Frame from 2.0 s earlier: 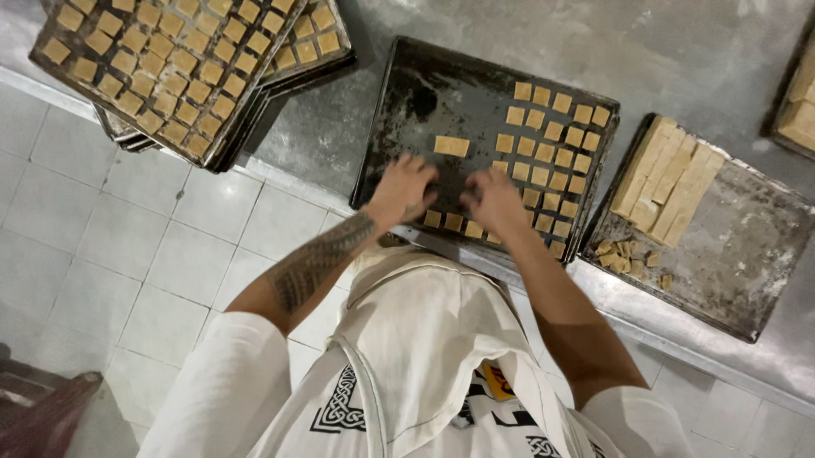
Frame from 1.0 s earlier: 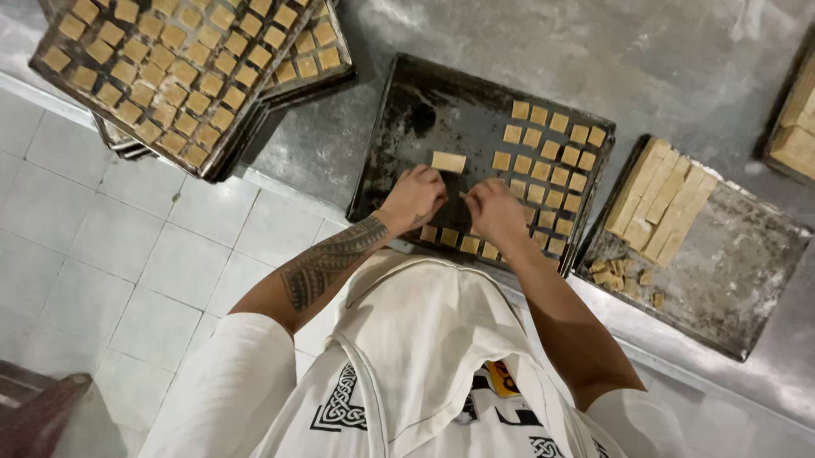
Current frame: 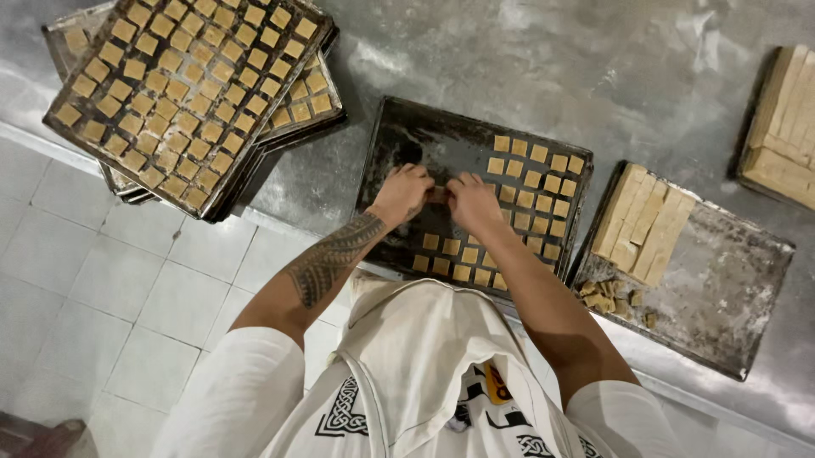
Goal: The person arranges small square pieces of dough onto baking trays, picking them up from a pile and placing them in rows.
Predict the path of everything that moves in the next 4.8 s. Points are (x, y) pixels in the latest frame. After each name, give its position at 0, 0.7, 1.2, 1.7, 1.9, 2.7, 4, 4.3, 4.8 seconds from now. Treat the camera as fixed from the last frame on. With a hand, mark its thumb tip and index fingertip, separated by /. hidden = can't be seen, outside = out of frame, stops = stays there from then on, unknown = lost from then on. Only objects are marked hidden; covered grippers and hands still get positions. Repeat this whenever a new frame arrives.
rectangular stack of dough pieces: (437, 195) (437, 189) (437, 190) (430, 172) (428, 173) (422, 173) (422, 173) (427, 181) hidden
left hand: (423, 191)/(430, 183) (426, 217)/(434, 201) (423, 200)/(427, 180) (413, 170)/(420, 161) (414, 169)/(421, 163) (417, 155)/(414, 157) (384, 238)/(383, 220) (414, 176)/(424, 164) (417, 182)/(413, 166)
right hand: (453, 198)/(451, 188) (460, 222)/(462, 207) (452, 204)/(453, 185) (445, 177)/(444, 165) (445, 176)/(445, 169) (454, 165)/(457, 166) (425, 219)/(427, 202) (448, 187)/(449, 168) (460, 188)/(466, 175)

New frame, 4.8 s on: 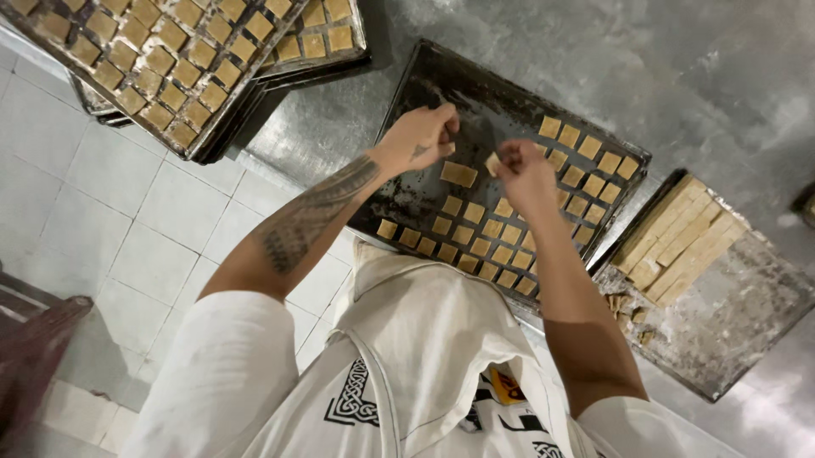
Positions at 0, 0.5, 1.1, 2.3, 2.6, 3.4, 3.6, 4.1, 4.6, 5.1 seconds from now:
small dough square: (447, 131) (459, 120) (475, 106) (475, 106) (486, 107) (485, 149) (476, 170) stops
small dough square: (493, 164) (500, 140) (505, 130) (505, 130) (507, 129) (502, 156) (497, 179) stops
left hand: (451, 147)/(450, 128) (461, 141)/(478, 122) (469, 169)/(453, 157) (465, 155)/(471, 131) (476, 96)/(483, 87) (459, 143)/(477, 127) (459, 143)/(476, 126) (418, 177)/(411, 167) (493, 297)/(490, 279) (449, 332)/(443, 317)
right hand: (496, 162)/(505, 149) (501, 156)/(507, 143) (487, 175)/(498, 167) (500, 164)/(513, 146) (513, 134)/(522, 126) (498, 170)/(506, 143) (508, 166)/(517, 142) (645, 284)/(652, 282) (674, 267)/(689, 255) (685, 247)/(690, 222)

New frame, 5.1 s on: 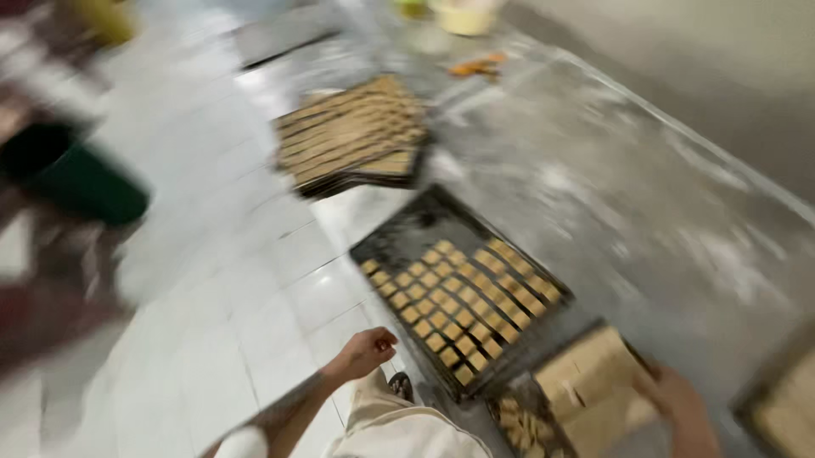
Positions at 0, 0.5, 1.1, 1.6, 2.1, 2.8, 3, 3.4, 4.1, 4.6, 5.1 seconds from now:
block of stacked dough squares: hidden hidden hidden (629, 359) (626, 364) (678, 358) (625, 306) (458, 229) (442, 233) stops
left hand: (390, 350)/(392, 341) (329, 387)/(324, 384) (329, 400)/(327, 397) (315, 381)/(314, 382) (323, 382)/(321, 384) (337, 334)/(334, 330) (343, 283)/(342, 278) (396, 223)/(399, 217) (424, 217)/(432, 211) (413, 219)/(411, 217) (385, 273)/(398, 258)
right hand: (625, 370)/(640, 361) (622, 328)/(647, 325) (634, 364)/(642, 356) (630, 362)/(638, 353) (624, 362)/(635, 356) (672, 342)/(680, 342) (612, 295)/(626, 292) (450, 221)/(458, 213) (443, 221)/(445, 215) (430, 231)/(435, 229) (400, 283)/(409, 267)

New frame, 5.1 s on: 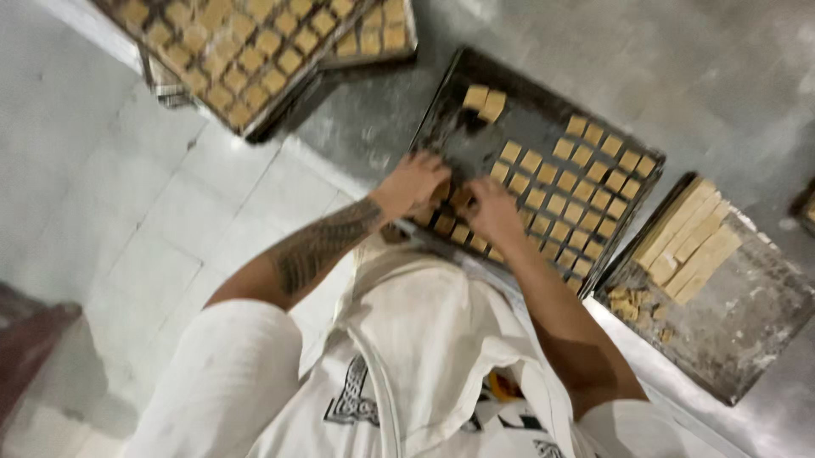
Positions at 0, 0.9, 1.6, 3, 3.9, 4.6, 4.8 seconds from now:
block of stacked dough squares: (484, 102) (484, 102) (501, 106) (492, 101) (501, 107) (496, 101) (496, 101)
left hand: (434, 202)/(443, 176) (482, 116)/(488, 98) (489, 95)/(494, 88) (449, 173)/(465, 152) (483, 100)/(484, 97) (482, 144)/(475, 136) (465, 145)/(473, 125)
right hand: (462, 214)/(467, 189) (516, 134)/(522, 119) (520, 107)/(511, 94) (481, 190)/(482, 166) (515, 113)/(514, 105) (501, 156)/(505, 150) (496, 165)/(504, 146)

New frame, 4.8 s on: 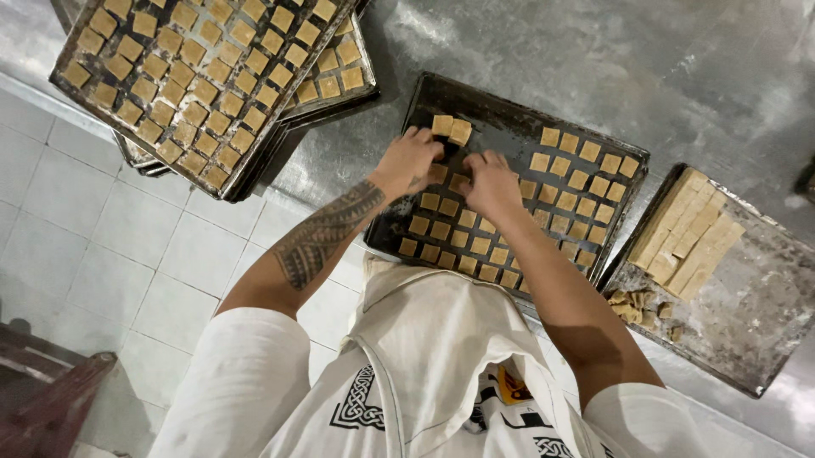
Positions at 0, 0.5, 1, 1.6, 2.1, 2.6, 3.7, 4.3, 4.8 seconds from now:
left hand: (431, 174)/(436, 154) (432, 127)/(446, 108) (436, 128)/(438, 120) (451, 149)/(447, 140) (433, 157)/(443, 143) (430, 127)/(438, 120) (491, 149)/(500, 133) (421, 121)/(431, 107) (505, 130)/(499, 119)
right hand: (464, 190)/(470, 169) (470, 140)/(473, 124) (462, 138)/(464, 123) (472, 155)/(479, 146) (466, 170)/(469, 150) (468, 142)/(467, 131) (523, 167)/(525, 143) (456, 138)/(455, 124) (530, 133)/(535, 120)

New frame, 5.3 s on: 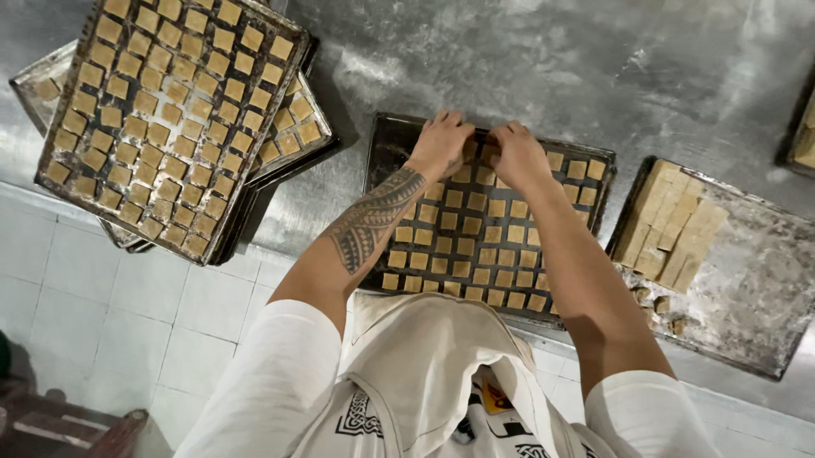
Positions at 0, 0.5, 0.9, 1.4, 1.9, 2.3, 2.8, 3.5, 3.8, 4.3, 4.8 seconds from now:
block of stacked dough squares: hidden hidden (671, 225) (696, 204) (706, 193) (706, 193) (719, 186) (496, 119) (436, 120) (442, 117) (421, 109)
left hand: (451, 148)/(467, 130) (415, 191)/(412, 171) (397, 246)/(393, 237) (427, 288)/(421, 280) (434, 299)/(428, 292) (441, 301)/(434, 295) (446, 283)/(439, 277) (406, 189)/(403, 180) (414, 138)/(412, 130) (427, 111)/(430, 96) (451, 134)/(455, 124)
right hand: (494, 158)/(494, 134) (629, 220)/(639, 214) (679, 231)/(693, 210) (695, 208)/(700, 194) (703, 196)/(704, 185) (701, 195)/(705, 183) (719, 182)/(718, 177) (499, 126)/(506, 112) (439, 122)/(439, 109) (454, 110)/(451, 98) (480, 133)/(481, 124)

